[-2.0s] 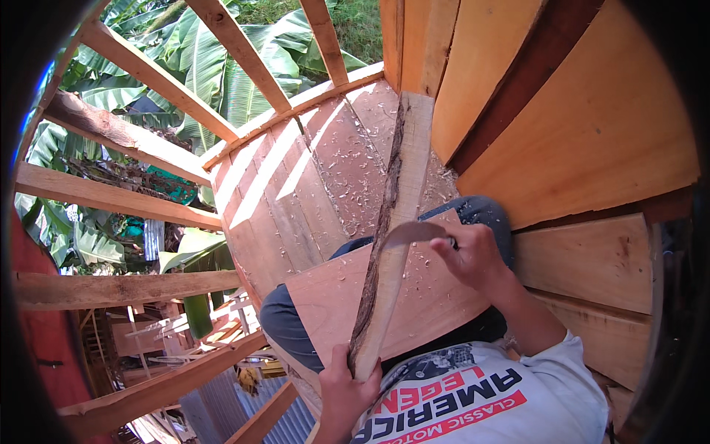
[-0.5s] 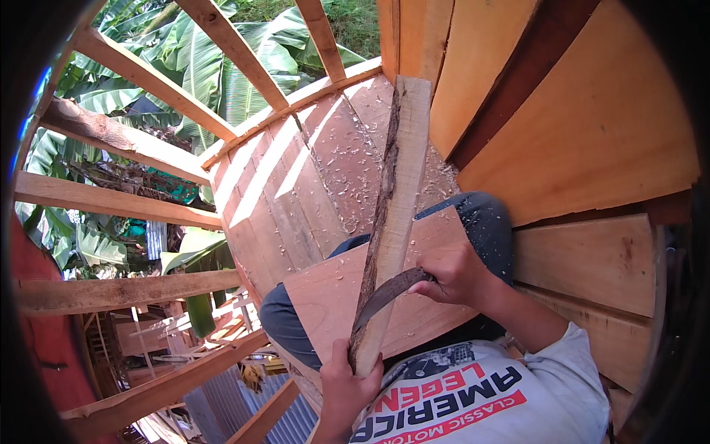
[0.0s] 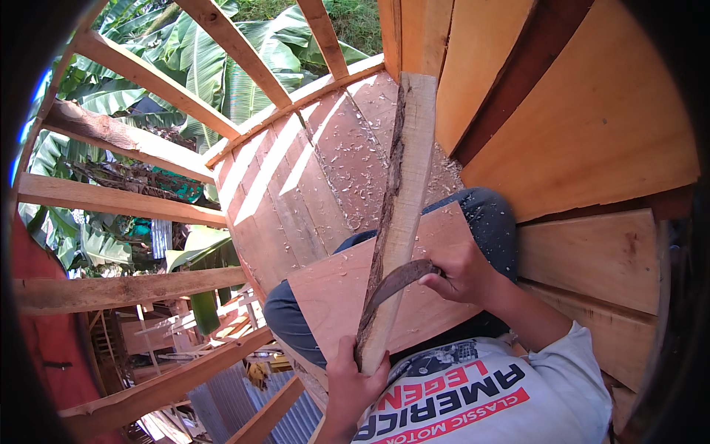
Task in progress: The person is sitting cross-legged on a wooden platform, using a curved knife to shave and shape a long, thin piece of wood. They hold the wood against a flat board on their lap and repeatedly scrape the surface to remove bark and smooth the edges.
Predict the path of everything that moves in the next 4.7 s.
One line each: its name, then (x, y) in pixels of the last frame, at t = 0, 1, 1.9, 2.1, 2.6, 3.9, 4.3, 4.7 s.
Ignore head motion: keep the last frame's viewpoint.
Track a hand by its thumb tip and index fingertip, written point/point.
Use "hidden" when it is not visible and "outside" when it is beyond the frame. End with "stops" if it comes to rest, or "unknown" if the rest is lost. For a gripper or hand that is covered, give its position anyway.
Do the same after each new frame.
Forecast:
long pale wooden slat: (401, 216) (404, 210) (410, 218) (423, 218) (411, 204) (407, 212) (449, 214) (417, 219)
curved knife: (407, 273) (425, 235) (438, 190) (430, 237) (457, 185) (446, 193) (439, 268) (443, 219)
left hand: (386, 352)/(362, 341) (389, 348)/(368, 335) (393, 352)/(373, 336) (396, 356)/(378, 340) (388, 352)/(371, 335) (377, 356)/(365, 332) (386, 360)/(375, 335) (383, 357)/(371, 333)
right hand: (421, 264)/(433, 253) (429, 238)/(438, 243) (444, 209)/(449, 211) (441, 233)/(447, 230) (445, 224)/(453, 230) (445, 227)/(451, 233) (448, 259)/(452, 247) (446, 245)/(452, 243)

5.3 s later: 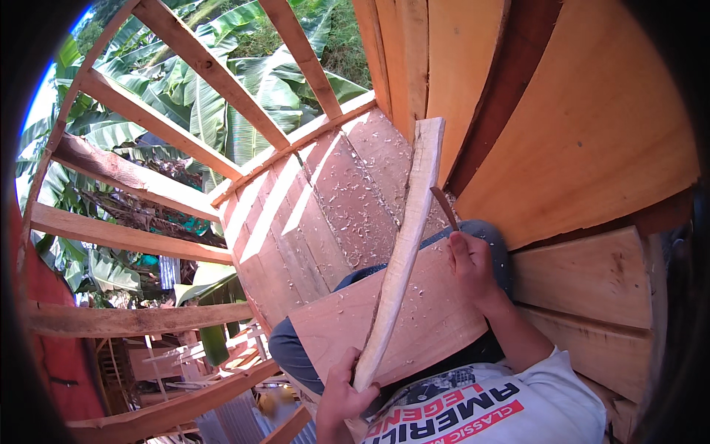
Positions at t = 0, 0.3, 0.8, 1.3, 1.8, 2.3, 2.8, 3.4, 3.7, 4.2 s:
long pale wooden slat: (405, 251) (411, 257) (358, 215) (370, 210) (385, 210) (300, 208) (315, 322) (353, 281) (346, 273) (382, 300)
curved knife: (447, 211) (453, 218) (430, 241) (404, 284) (443, 244) (451, 237) (460, 227) (490, 200) (496, 219) (436, 275)
left hand: (379, 386)/(368, 365) (379, 384)/(368, 364) (401, 351)/(391, 332) (404, 345)/(390, 327) (424, 359)/(412, 354) (416, 314)/(404, 298) (432, 291)/(412, 273) (302, 297)/(292, 266) (335, 321)/(302, 313) (389, 336)/(354, 337)
right hand: (438, 255)/(444, 268) (436, 259)/(435, 266) (434, 257)/(441, 274) (407, 284)/(431, 276) (442, 252)/(456, 277) (452, 254)/(456, 273) (459, 267)/(464, 266) (463, 246)/(486, 241) (488, 234)/(486, 247) (433, 280)/(447, 276)

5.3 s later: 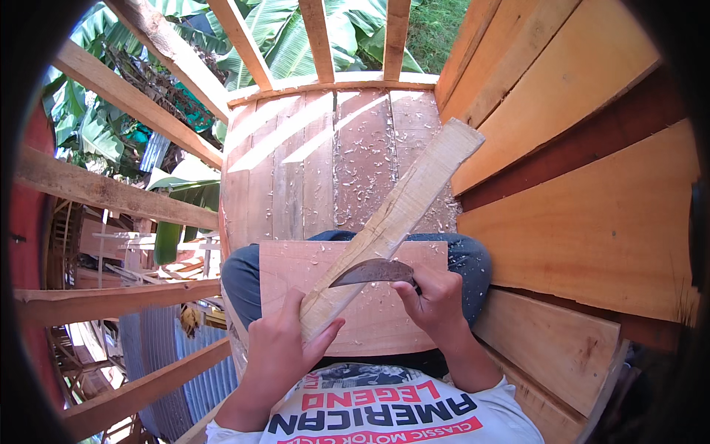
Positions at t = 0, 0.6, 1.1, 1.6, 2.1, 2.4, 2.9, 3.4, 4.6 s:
long pale wooden slat: (388, 228) (383, 218) (392, 227) (390, 227) (394, 231) (406, 227) (411, 227) (409, 225) (370, 226)
curved knife: (385, 271) (410, 238) (421, 236) (425, 231) (429, 229) (425, 249) (411, 263) (465, 214) (366, 280)
left hand: (340, 323)/(305, 302) (339, 318)/(305, 300) (346, 322)/(313, 302) (346, 327)/(312, 304) (348, 329)/(316, 305) (348, 331)/(316, 307) (353, 331)/(323, 308) (351, 331)/(321, 308) (328, 331)/(302, 313)
right hand: (398, 270)/(419, 274) (399, 263)/(419, 272) (402, 265)/(415, 271) (413, 252)/(426, 263) (416, 256)/(443, 270) (405, 266)/(425, 269) (403, 270)/(429, 272) (437, 241)/(447, 256) (389, 267)/(414, 275)

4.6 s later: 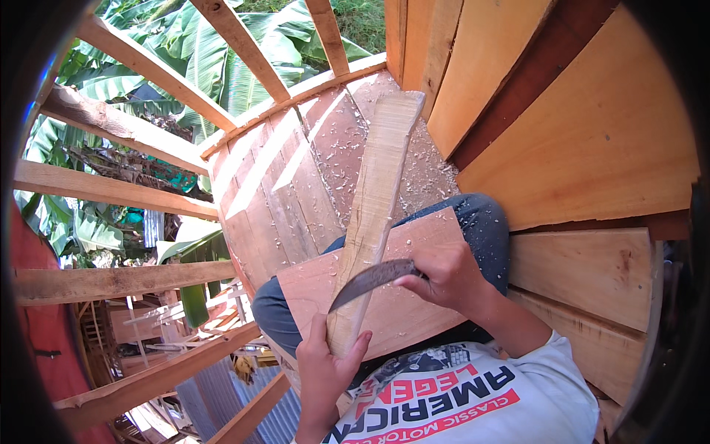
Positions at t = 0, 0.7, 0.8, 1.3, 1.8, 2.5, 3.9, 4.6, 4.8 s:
long pale wooden slat: (371, 220) (382, 224) (380, 222) (372, 226) (375, 230) (408, 249) (369, 259) (387, 260) (380, 261)
curved knife: (385, 272) (405, 236) (413, 225) (458, 184) (399, 267) (433, 253) (386, 280) (420, 225) (412, 225)
left hand: (368, 333)/(337, 325) (384, 338)/(369, 315) (384, 337)/(368, 312) (373, 345)/(360, 332) (379, 356)/(370, 338) (384, 372)/(384, 350) (372, 374)/(366, 355) (386, 378)/(379, 360) (383, 377)/(376, 362)
right hand: (401, 251)/(429, 250) (411, 250)/(438, 250) (415, 241)/(448, 240) (446, 210)/(466, 221) (411, 271)/(446, 260) (436, 265)/(476, 251) (403, 270)/(431, 260) (423, 241)/(451, 241) (406, 257)/(434, 249)

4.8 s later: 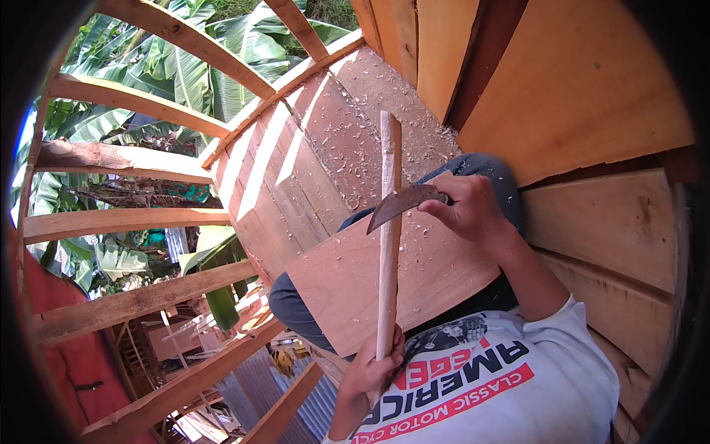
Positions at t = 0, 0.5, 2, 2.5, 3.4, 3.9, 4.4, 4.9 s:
long pale wooden slat: (389, 239) (390, 240) (380, 203) (386, 247) (416, 278) (420, 278) (427, 277) (418, 277)
curved knife: (413, 196) (403, 197) (430, 235) (437, 239) (433, 275) (431, 285) (470, 193) (433, 288)
left hand: (403, 357)/(396, 343) (402, 359)/(397, 346) (393, 311)/(373, 301) (388, 334)/(363, 330) (408, 364)/(389, 365) (408, 366)/(388, 361) stops
right hand: (410, 231)/(441, 219) (403, 243)/(432, 231) (430, 239)/(435, 232) (433, 253)/(456, 247) (433, 285)/(468, 267) (431, 294)/(467, 280) (468, 213)/(501, 214) (433, 297)/(465, 280)

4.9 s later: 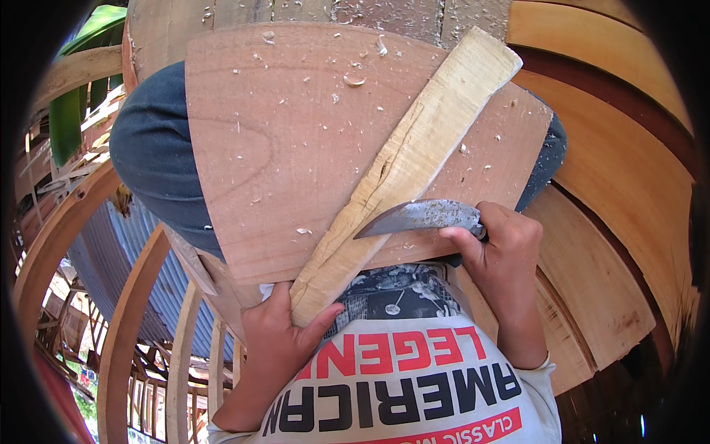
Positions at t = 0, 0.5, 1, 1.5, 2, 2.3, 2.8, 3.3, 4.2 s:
long pale wooden slat: (402, 175) (415, 183) (401, 181) (411, 176) (408, 172) (409, 181) stops
curved knife: (433, 214) (546, 170) (540, 124) (465, 183) (439, 202) (548, 127) (460, 189) (603, 141) (443, 217)
left hand: (340, 306)/(303, 281) (351, 306)/(311, 277) (341, 309)/(301, 277) (349, 305)/(312, 278) (345, 303)/(308, 279) (346, 305)/(309, 283) (347, 302)/(311, 281) (339, 310)/(302, 276) (347, 309)/(319, 280)
right hand: (433, 232)/(481, 234) (539, 189)/(546, 212) (532, 148)/(541, 187) (462, 200)/(502, 213) (438, 220)/(489, 226) (532, 148)/(545, 189) (451, 214)/(499, 222) (585, 149)/(582, 192) (445, 228)/(489, 233)

